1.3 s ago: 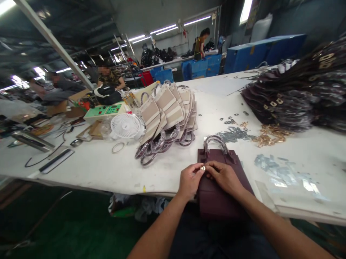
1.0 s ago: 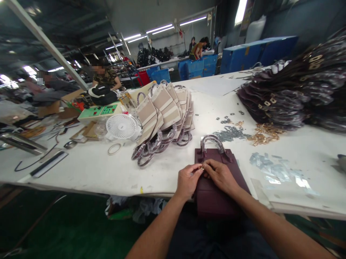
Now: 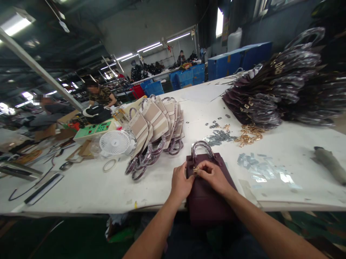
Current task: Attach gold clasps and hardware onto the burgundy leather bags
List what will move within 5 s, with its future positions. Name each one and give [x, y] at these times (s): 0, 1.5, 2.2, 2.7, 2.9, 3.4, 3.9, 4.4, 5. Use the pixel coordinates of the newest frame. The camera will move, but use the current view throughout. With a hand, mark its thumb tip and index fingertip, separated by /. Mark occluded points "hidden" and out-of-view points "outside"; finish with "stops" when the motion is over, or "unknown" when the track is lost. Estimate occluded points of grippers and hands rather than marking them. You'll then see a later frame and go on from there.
gold clasp: [195, 170] hidden [207, 166] stops
left hand: [194, 175]/[189, 162] [198, 169]/[202, 166] stops
right hand: [197, 170]/[198, 171] [207, 168]/[203, 166] [210, 167]/[206, 165] [209, 165]/[205, 165] [209, 166]/[204, 165] [209, 168]/[204, 168] [211, 164]/[206, 162] stops

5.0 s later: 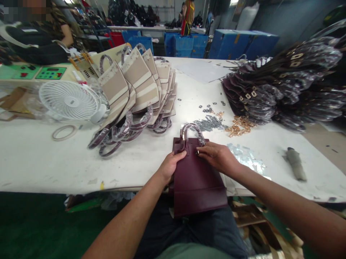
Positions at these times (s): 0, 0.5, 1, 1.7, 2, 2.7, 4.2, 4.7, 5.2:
burgundy leather bag panel: [198, 178] [198, 176] [198, 176] [198, 178] [198, 178] [198, 177] [196, 178] [197, 186] [197, 195]
gold clasp: [198, 152] [199, 150] [198, 151] [196, 153] hidden hidden hidden hidden [201, 166]
left hand: [187, 153]/[190, 152] [188, 154]/[189, 152] [188, 153]/[190, 152] [188, 154]/[190, 153] [188, 153]/[189, 154] [188, 154]/[190, 154] [188, 161]/[190, 159] unknown

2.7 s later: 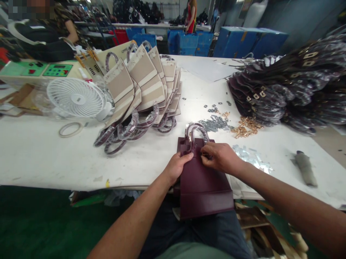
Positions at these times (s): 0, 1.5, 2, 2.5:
burgundy leather bag panel: [204, 178] [203, 180] [204, 188] [204, 197]

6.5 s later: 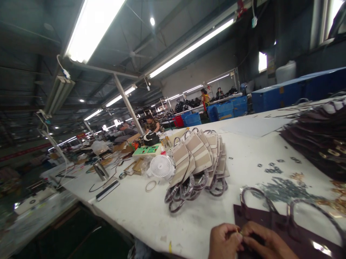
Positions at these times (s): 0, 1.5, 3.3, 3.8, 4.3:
burgundy leather bag panel: [258, 227] [258, 227] [258, 227] [278, 252] [269, 235]
gold clasp: [240, 232] [245, 233] [238, 235] [257, 222] [277, 208]
left hand: [243, 234]/[242, 232] [241, 227]/[243, 228] [241, 240]/[243, 230] [243, 212]/[237, 209] [251, 209]/[255, 208]

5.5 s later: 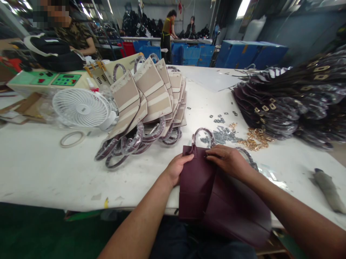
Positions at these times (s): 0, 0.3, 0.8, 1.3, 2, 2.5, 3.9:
burgundy leather bag panel: [239, 201] [239, 201] [239, 201] [239, 201] [239, 201] [234, 200] [214, 204]
burgundy leather bag panel: [196, 183] [194, 183] [193, 180] [193, 182] [195, 182] [203, 190] [194, 191]
left hand: [195, 158]/[199, 154] [195, 158]/[198, 155] [195, 157]/[198, 154] [195, 157]/[198, 154] [194, 156]/[198, 153] [195, 156]/[184, 143] [210, 173]/[200, 153]
right hand: [209, 156]/[204, 156] [208, 158]/[202, 156] [208, 156]/[202, 155] [206, 158]/[202, 157] [202, 155]/[200, 157] [270, 183]/[264, 176] [221, 178]/[217, 171]

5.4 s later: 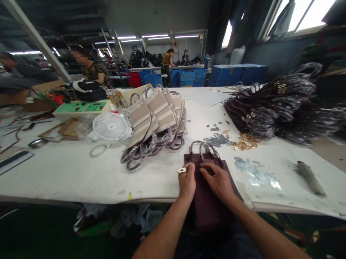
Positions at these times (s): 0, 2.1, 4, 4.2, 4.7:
burgundy leather bag panel: [214, 194] [214, 184] [213, 187] [223, 200] [224, 199]
left hand: [192, 164]/[195, 165] [190, 171]/[193, 174] [233, 164]/[226, 156] [224, 170]/[218, 167] [221, 171]/[219, 161]
right hand: [202, 169]/[201, 165] [201, 184]/[200, 181] unknown

